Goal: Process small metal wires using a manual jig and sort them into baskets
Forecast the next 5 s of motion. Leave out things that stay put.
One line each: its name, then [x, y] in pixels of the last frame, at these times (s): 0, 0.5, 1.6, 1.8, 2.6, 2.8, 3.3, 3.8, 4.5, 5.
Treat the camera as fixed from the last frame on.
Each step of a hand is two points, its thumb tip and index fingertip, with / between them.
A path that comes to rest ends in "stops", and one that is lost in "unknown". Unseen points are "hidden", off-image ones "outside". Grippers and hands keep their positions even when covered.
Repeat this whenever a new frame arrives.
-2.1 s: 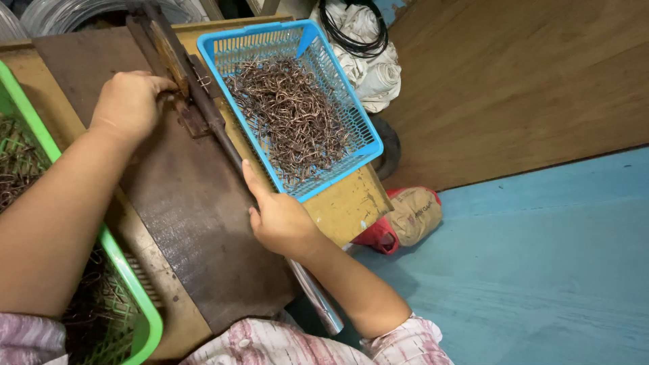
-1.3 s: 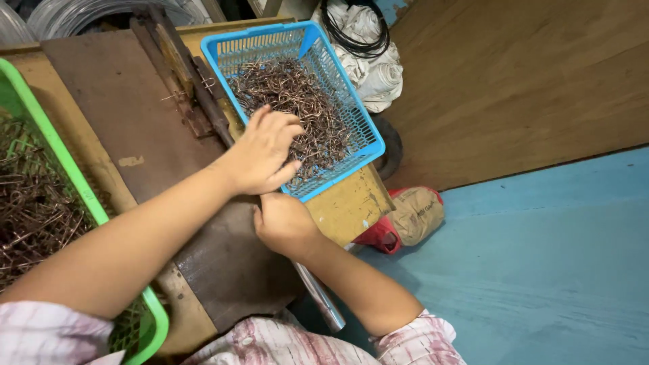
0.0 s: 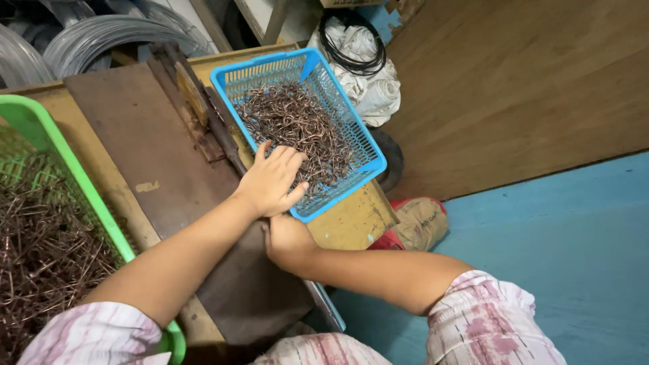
left hand: [307, 186]/[304, 161] [307, 191]/[303, 163] [308, 192]/[304, 162] [307, 188]/[303, 160] [187, 115]/[185, 112] [189, 125]/[182, 124] [186, 128]/[183, 124] [187, 127]/[183, 124] [190, 133]/[189, 127] [192, 157]/[192, 162]
right hand: [263, 225]/[273, 229] [261, 227]/[273, 232] [264, 228]/[276, 232] [262, 232]/[275, 228] [263, 234]/[256, 190] [262, 234]/[257, 189] [264, 235]/[258, 189] [266, 232]/[259, 188] [271, 232]/[262, 180] [273, 223]/[264, 171]

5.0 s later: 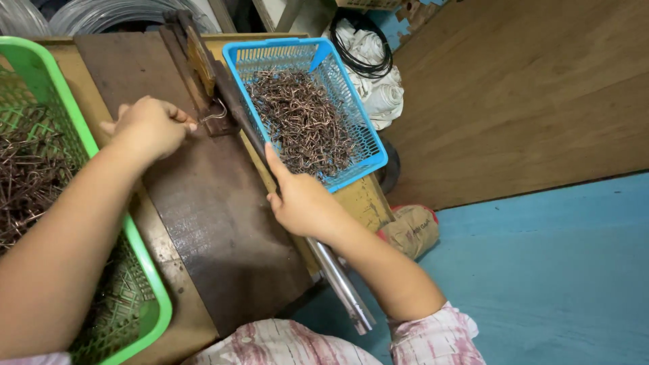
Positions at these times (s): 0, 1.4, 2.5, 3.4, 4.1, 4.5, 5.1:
long metal jig lever: [266, 155] [256, 169] stops
left hand: [194, 124]/[193, 130] [224, 163]/[191, 82] [81, 203]/[5, 169] [11, 195]/[3, 187] outside outside outside
right hand: [270, 196]/[267, 143] [259, 208]/[263, 162] [261, 203]/[263, 157] [256, 207]/[257, 160] stops

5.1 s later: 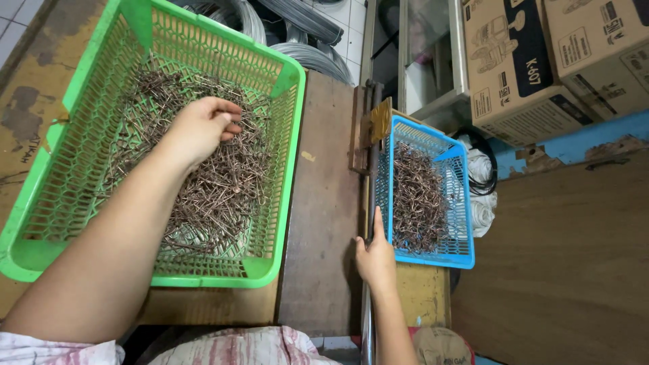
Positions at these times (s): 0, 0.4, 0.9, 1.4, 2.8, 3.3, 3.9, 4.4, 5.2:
long metal jig lever: [371, 215] [372, 215] [372, 214] [372, 215] [395, 205] [385, 206] [381, 205] stops
small bent copper wire: hidden hidden hidden [268, 130] [363, 139] [370, 140] [369, 140] [370, 139] [381, 142]
left hand: [226, 117]/[235, 108] [248, 117]/[250, 117] [249, 140]/[244, 122] [262, 145]/[262, 131] [349, 137]/[355, 133] [342, 134]/[357, 136] [353, 135]/[360, 135] [354, 136]/[361, 130] [426, 231]/[431, 214]
right hand: [357, 240]/[376, 206] [357, 240]/[376, 207] [357, 240]/[377, 207] [358, 238]/[378, 206] [384, 238]/[397, 202] [375, 239]/[388, 204] [372, 238]/[387, 203] [372, 238]/[387, 203] [363, 235]/[369, 242]

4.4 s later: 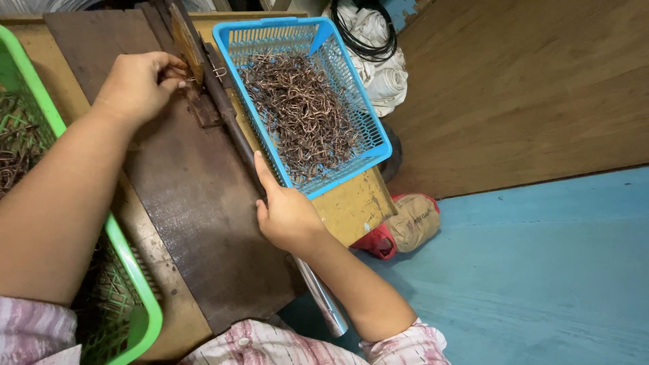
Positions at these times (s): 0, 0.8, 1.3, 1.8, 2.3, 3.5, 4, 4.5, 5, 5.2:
left hand: [181, 82]/[185, 70] [316, 161]/[316, 135] [316, 159]/[316, 138] [313, 159]/[313, 139] [311, 163]/[312, 139] [312, 165]/[311, 138] [306, 157]/[305, 140] [177, 81]/[173, 78] stops
right hand: [261, 204]/[258, 153] [256, 201]/[271, 200] [258, 205]/[272, 200] [262, 203]/[273, 206] [255, 201]/[271, 204] [257, 196]/[271, 205] [259, 198]/[273, 203] [253, 205]/[251, 158] [254, 211]/[251, 161] [260, 207]/[256, 149]

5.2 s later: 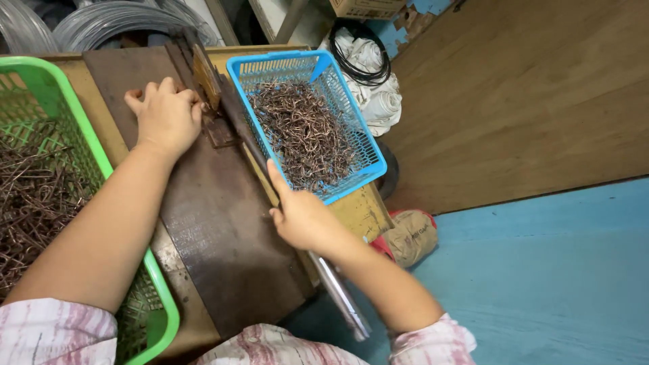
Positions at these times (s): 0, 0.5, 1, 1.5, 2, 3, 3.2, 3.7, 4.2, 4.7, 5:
long metal jig lever: [267, 170] [278, 130] [277, 133] [273, 156] [263, 174] [277, 155] [279, 148] [279, 142] [279, 146] [267, 175] [264, 178]
small bent copper wire: hidden hidden hidden hidden hidden hidden hidden [211, 106] [230, 133] [244, 110] [247, 106]
left hand: [197, 107]/[194, 106] [196, 106]/[195, 105] [198, 109]/[198, 107] [201, 108]/[196, 108] [202, 105]/[192, 103] [202, 106]/[206, 105] [201, 107]/[204, 103] [200, 114]/[202, 113] [213, 137]/[215, 138] [226, 136]/[228, 124] [230, 137]/[229, 124]
right hand: [273, 215]/[269, 163] [288, 174]/[279, 117] [289, 176]/[277, 119] [281, 199]/[279, 147] [274, 214]/[270, 168] [288, 199]/[279, 148] [289, 189]/[282, 141] [290, 185]/[284, 134] [292, 191]/[285, 140] [271, 214]/[273, 169] [269, 214]/[270, 172]

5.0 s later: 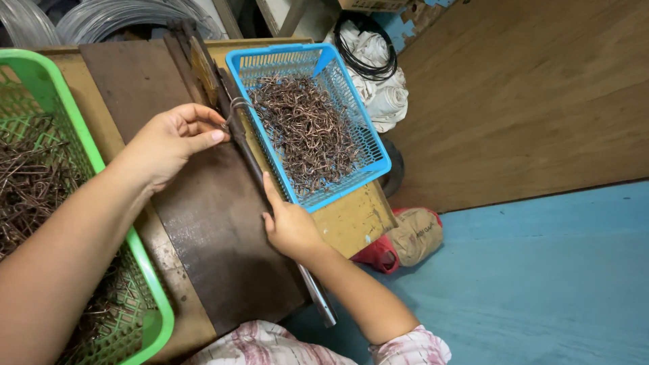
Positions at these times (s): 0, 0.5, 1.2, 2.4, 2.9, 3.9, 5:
left hand: [222, 137]/[221, 124] [224, 166]/[230, 157] [170, 203]/[160, 171] [114, 241]/[57, 195] [113, 236]/[57, 192] [96, 269]/[71, 222] [92, 214]/[95, 211]

